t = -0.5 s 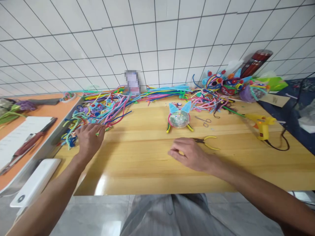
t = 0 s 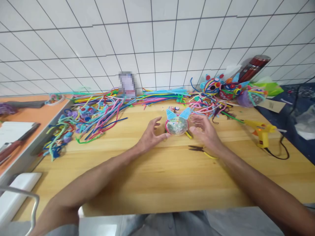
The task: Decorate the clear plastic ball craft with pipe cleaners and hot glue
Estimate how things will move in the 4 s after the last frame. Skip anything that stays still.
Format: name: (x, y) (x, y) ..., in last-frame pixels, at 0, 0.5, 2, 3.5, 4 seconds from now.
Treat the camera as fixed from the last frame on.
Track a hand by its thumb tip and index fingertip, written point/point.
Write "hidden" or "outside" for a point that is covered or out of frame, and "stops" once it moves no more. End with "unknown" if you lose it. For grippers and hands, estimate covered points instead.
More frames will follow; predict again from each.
left hand: (168, 134)/(161, 119) (177, 133)/(171, 119) (177, 140)/(172, 116) (175, 135)/(170, 119) (176, 136)/(170, 118)
right hand: (189, 127)/(191, 118) (182, 131)/(187, 120) (182, 135)/(186, 120) (184, 134)/(184, 122) (186, 133)/(186, 120)

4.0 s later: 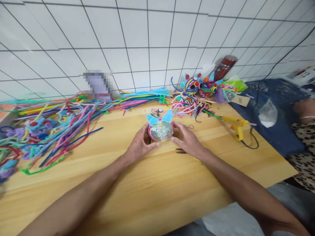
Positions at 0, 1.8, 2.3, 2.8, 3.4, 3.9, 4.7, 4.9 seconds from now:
right hand: (171, 138)/(171, 123) (226, 127)/(234, 132) (228, 128)/(234, 130) (228, 131)/(237, 133) (171, 138)/(173, 120) (168, 140)/(170, 122) stops

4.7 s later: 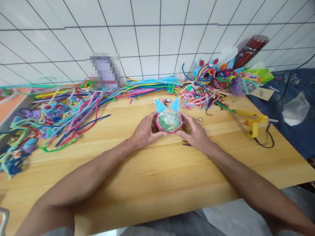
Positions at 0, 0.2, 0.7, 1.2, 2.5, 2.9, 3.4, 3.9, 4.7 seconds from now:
left hand: (167, 134)/(159, 114) (167, 132)/(160, 114) (168, 132)/(160, 114) (167, 132)/(160, 115) (149, 111)/(147, 123) (152, 114)/(152, 125) (154, 113)/(155, 123) (153, 113)/(155, 122) (147, 105)/(150, 112)
right hand: (176, 132)/(178, 113) (176, 131)/(177, 113) (176, 129)/(177, 112) (177, 130)/(177, 113) (190, 120)/(187, 116) (187, 122)/(187, 118) stops

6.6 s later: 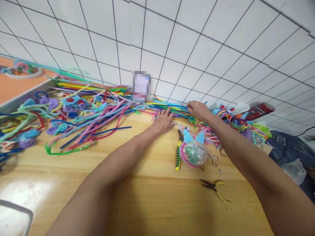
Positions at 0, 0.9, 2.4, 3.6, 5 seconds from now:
yellow hot glue gun: (266, 178) (266, 178) (266, 178) (266, 174) (239, 162)
dark blue pipe cleaner: (173, 110) (209, 124) (205, 190) (212, 204) (208, 204)
left hand: (175, 123)/(173, 114) (172, 114)/(172, 114) (186, 201)/(180, 197) (188, 211)/(187, 197) (195, 167)/(186, 143)
right hand: (188, 108)/(186, 108) (249, 140)/(244, 140) (255, 217)/(246, 211) (254, 176)/(262, 184) (227, 166)/(216, 159)

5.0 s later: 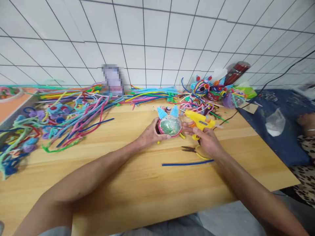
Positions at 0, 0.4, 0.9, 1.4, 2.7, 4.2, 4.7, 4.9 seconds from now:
yellow hot glue gun: (201, 121) (200, 121) (212, 122) (207, 129) (205, 129) (204, 132) (233, 123) (246, 128)
right hand: (192, 128)/(188, 125) (191, 127)/(187, 125) (208, 130)/(201, 130) (202, 137)/(197, 138) (201, 136)/(193, 136) (199, 140)/(195, 141) (225, 127)/(225, 129) (236, 128)/(235, 131)

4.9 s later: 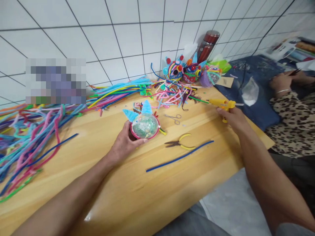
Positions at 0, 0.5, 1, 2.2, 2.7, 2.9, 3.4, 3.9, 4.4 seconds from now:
right hand: (214, 108)/(215, 110) (189, 127)/(191, 125) (160, 128)/(161, 126) (208, 125)/(215, 134) (213, 127)/(215, 128) (213, 125)/(213, 130) (209, 125)/(210, 130) (206, 124)/(209, 128) (196, 116)/(200, 115)

